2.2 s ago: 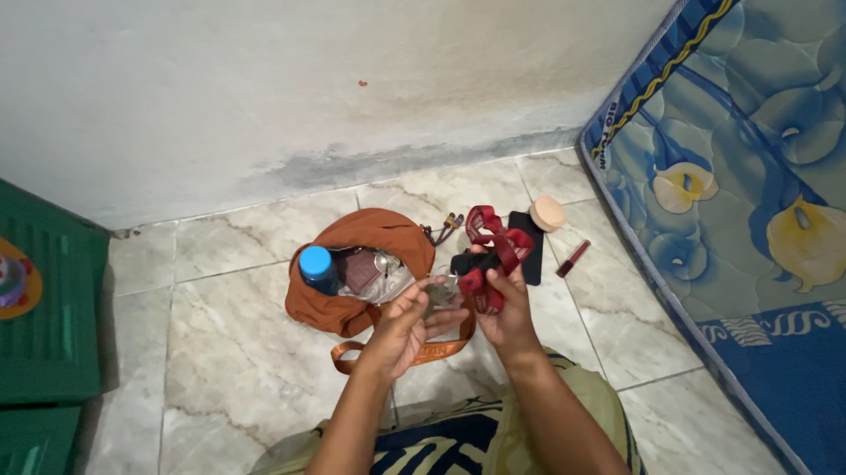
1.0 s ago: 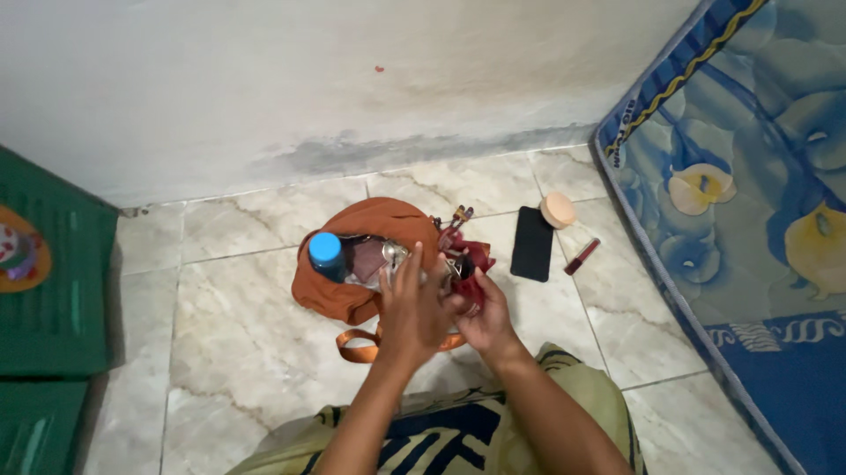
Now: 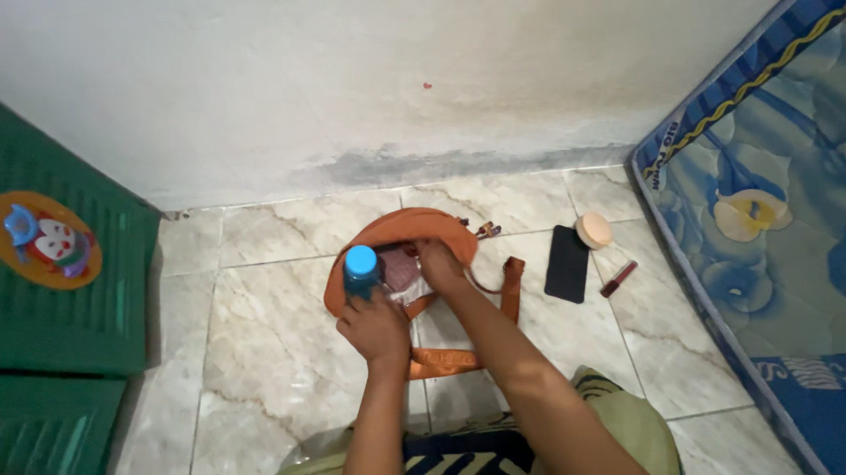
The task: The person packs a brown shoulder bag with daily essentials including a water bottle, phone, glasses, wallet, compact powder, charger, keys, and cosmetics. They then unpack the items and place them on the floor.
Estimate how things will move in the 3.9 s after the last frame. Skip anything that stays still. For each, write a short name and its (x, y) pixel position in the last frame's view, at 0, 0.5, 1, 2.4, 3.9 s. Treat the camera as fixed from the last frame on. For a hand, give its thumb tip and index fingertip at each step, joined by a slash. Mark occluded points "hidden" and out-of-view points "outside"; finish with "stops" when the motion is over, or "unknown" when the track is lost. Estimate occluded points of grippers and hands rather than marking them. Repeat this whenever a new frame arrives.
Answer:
dark red lip gloss tube: (617, 278) (617, 278) (617, 278) (519, 290) (527, 285)
left hand: (393, 301)/(377, 293) (389, 292)/(375, 258) (383, 284)/(372, 250) (497, 303)/(494, 278) (491, 302)/(490, 276)
right hand: (414, 243)/(406, 240) (406, 261)/(399, 260) (438, 246)/(431, 238) (571, 299)/(579, 279) (581, 286)/(583, 264)

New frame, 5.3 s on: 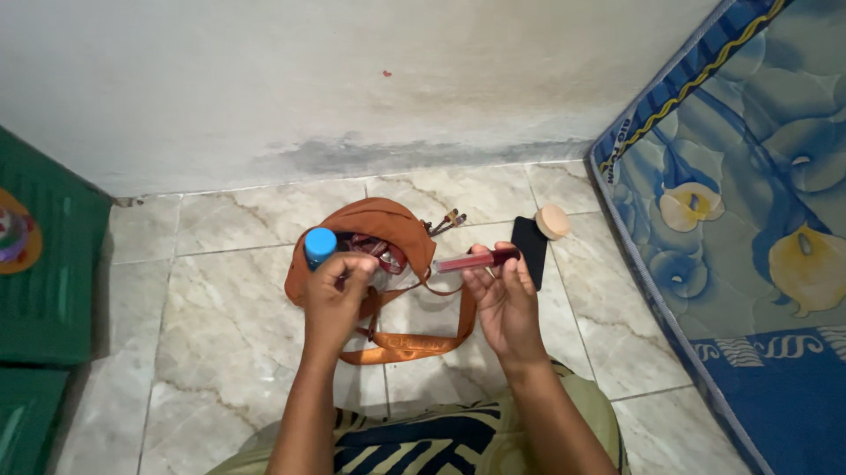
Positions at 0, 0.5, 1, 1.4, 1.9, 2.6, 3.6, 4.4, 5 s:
dark red lip gloss tube: (476, 261) (377, 270) (361, 233) (355, 251) (362, 255) stops
round peach powder compact: (553, 222) (553, 222) (553, 222) (553, 222) (553, 217) (496, 245) (455, 265) stops
left hand: (370, 265)/(375, 268) (362, 310)/(349, 297) (344, 307)/(330, 291) (344, 298)/(328, 277) (363, 309)/(343, 297) (425, 277)/(421, 276) (433, 284)/(428, 258) (443, 290)/(416, 237) (438, 291)/(420, 244)
right hand: (512, 261)/(500, 250) (392, 263)/(395, 258) (365, 236)/(370, 231) (363, 267)/(362, 246) (536, 225)/(558, 201) (533, 241)/(502, 239) (488, 271)/(477, 245) (475, 283)/(482, 241) (467, 289)/(482, 249)

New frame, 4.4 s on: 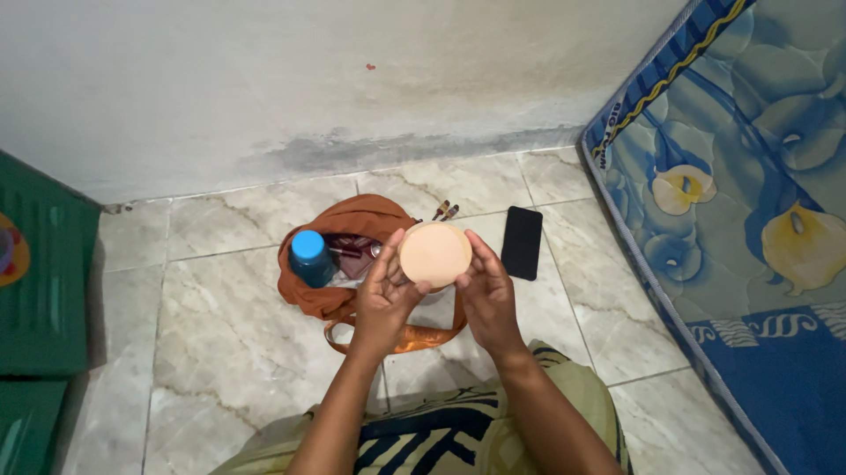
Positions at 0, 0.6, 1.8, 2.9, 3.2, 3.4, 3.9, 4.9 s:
round peach powder compact: (435, 253) (435, 258) (466, 250) (344, 240) (323, 231) stops
black smartphone: (522, 243) (522, 243) (522, 243) (522, 243) (522, 243) (522, 243) (517, 236) (439, 249)
left hand: (427, 284)/(399, 232) (423, 284)/(404, 238) (436, 285)/(418, 240) (371, 308)/(361, 305) (367, 315)/(365, 311) (369, 311)/(362, 305) (387, 297)/(378, 291) (427, 281)/(425, 252)
right hand: (459, 275)/(466, 233) (453, 282)/(466, 241) (454, 281)/(479, 231) (351, 247)/(371, 232) (336, 247)/(351, 234) (350, 254)/(351, 236) (495, 257)/(531, 242) (435, 297)/(480, 239)

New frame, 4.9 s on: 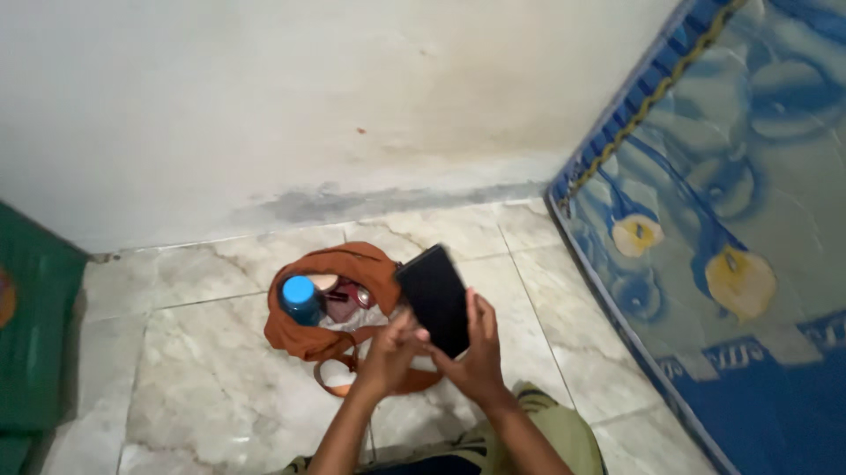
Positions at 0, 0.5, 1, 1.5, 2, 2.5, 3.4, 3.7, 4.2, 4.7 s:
black smartphone: (435, 300) (413, 298) (435, 289) (426, 311) (447, 306) (448, 320) (443, 308) (437, 302) (424, 306) (364, 314)
left hand: (423, 331)/(421, 302) (404, 318)/(405, 298) (434, 339)/(431, 318) (393, 326)/(386, 300) (398, 340)/(394, 290) (379, 331)/(387, 320) (385, 321)/(378, 300) (378, 311)/(375, 293) (331, 314)/(331, 305) (342, 338)/(314, 335)
right hand: (431, 347)/(473, 290) (437, 339)/(443, 307) (461, 317)/(452, 309) (486, 308)/(492, 276) (500, 298)/(496, 285) (504, 316)/(511, 312) (495, 310)/(507, 289) (491, 305)/(499, 276) (453, 310)/(451, 296) (379, 296)/(377, 283)

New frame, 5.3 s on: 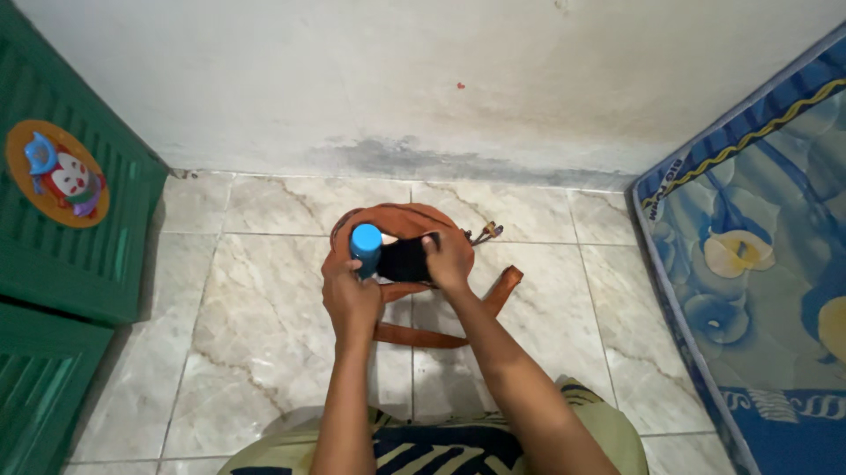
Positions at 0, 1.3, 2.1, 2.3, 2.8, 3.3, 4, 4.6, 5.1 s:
orange-brown shoulder bag: (402, 253) (424, 263) (440, 272) (449, 266) (448, 271) (440, 268) (454, 298) (446, 296) (450, 287)
blue water bottle: (365, 249) (422, 276) (422, 276) (422, 276) hidden hidden hidden hidden hidden
left hand: (362, 280)/(357, 263) (338, 273)/(333, 260) (352, 268)/(353, 247) (350, 263)/(354, 247) (348, 266)/(352, 248) (327, 270)/(326, 250) (387, 349)/(379, 340) (427, 324)/(387, 275) (423, 290)/(398, 254)
right hand: (424, 241)/(427, 240) (527, 231)/(507, 217) (488, 246)/(483, 229) (375, 304)/(374, 256) (389, 260)/(400, 261) (550, 234)/(557, 237) (549, 339)/(548, 333) (502, 312)/(512, 292) (513, 302)/(538, 274)

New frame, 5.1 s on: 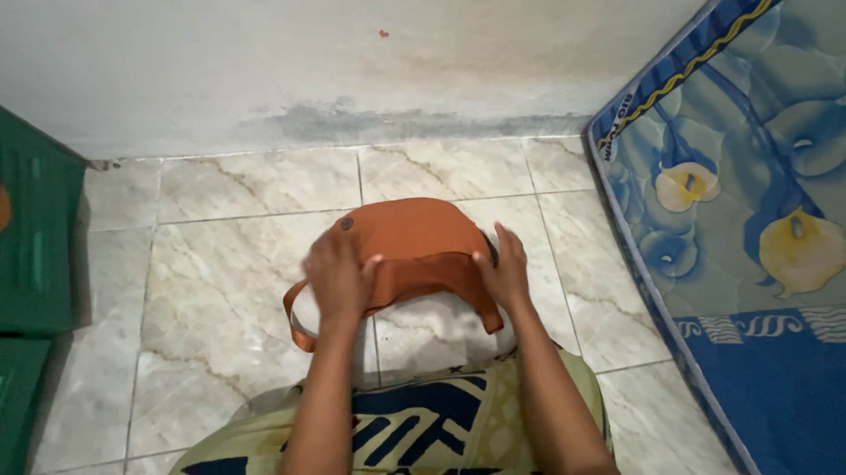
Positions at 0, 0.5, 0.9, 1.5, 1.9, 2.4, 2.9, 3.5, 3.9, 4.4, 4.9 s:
left hand: (378, 257)/(347, 223) (400, 292)/(384, 278) (416, 288)/(404, 245) (390, 300)/(349, 246) (364, 346)/(342, 319) (367, 310)/(334, 274) (343, 315)/(323, 282) (341, 321)/(325, 284) (342, 323)/(326, 286) (343, 310)/(340, 316) (320, 260)/(310, 266)
right hand: (475, 258)/(497, 227) (420, 302)/(416, 277) (418, 277)/(417, 243) (431, 270)/(468, 224) (472, 311)/(495, 273) (459, 293)/(477, 246) (472, 295)/(498, 249) (472, 294)/(498, 250) (471, 294)/(496, 248) (485, 294)/(505, 263) (509, 231)/(507, 219)

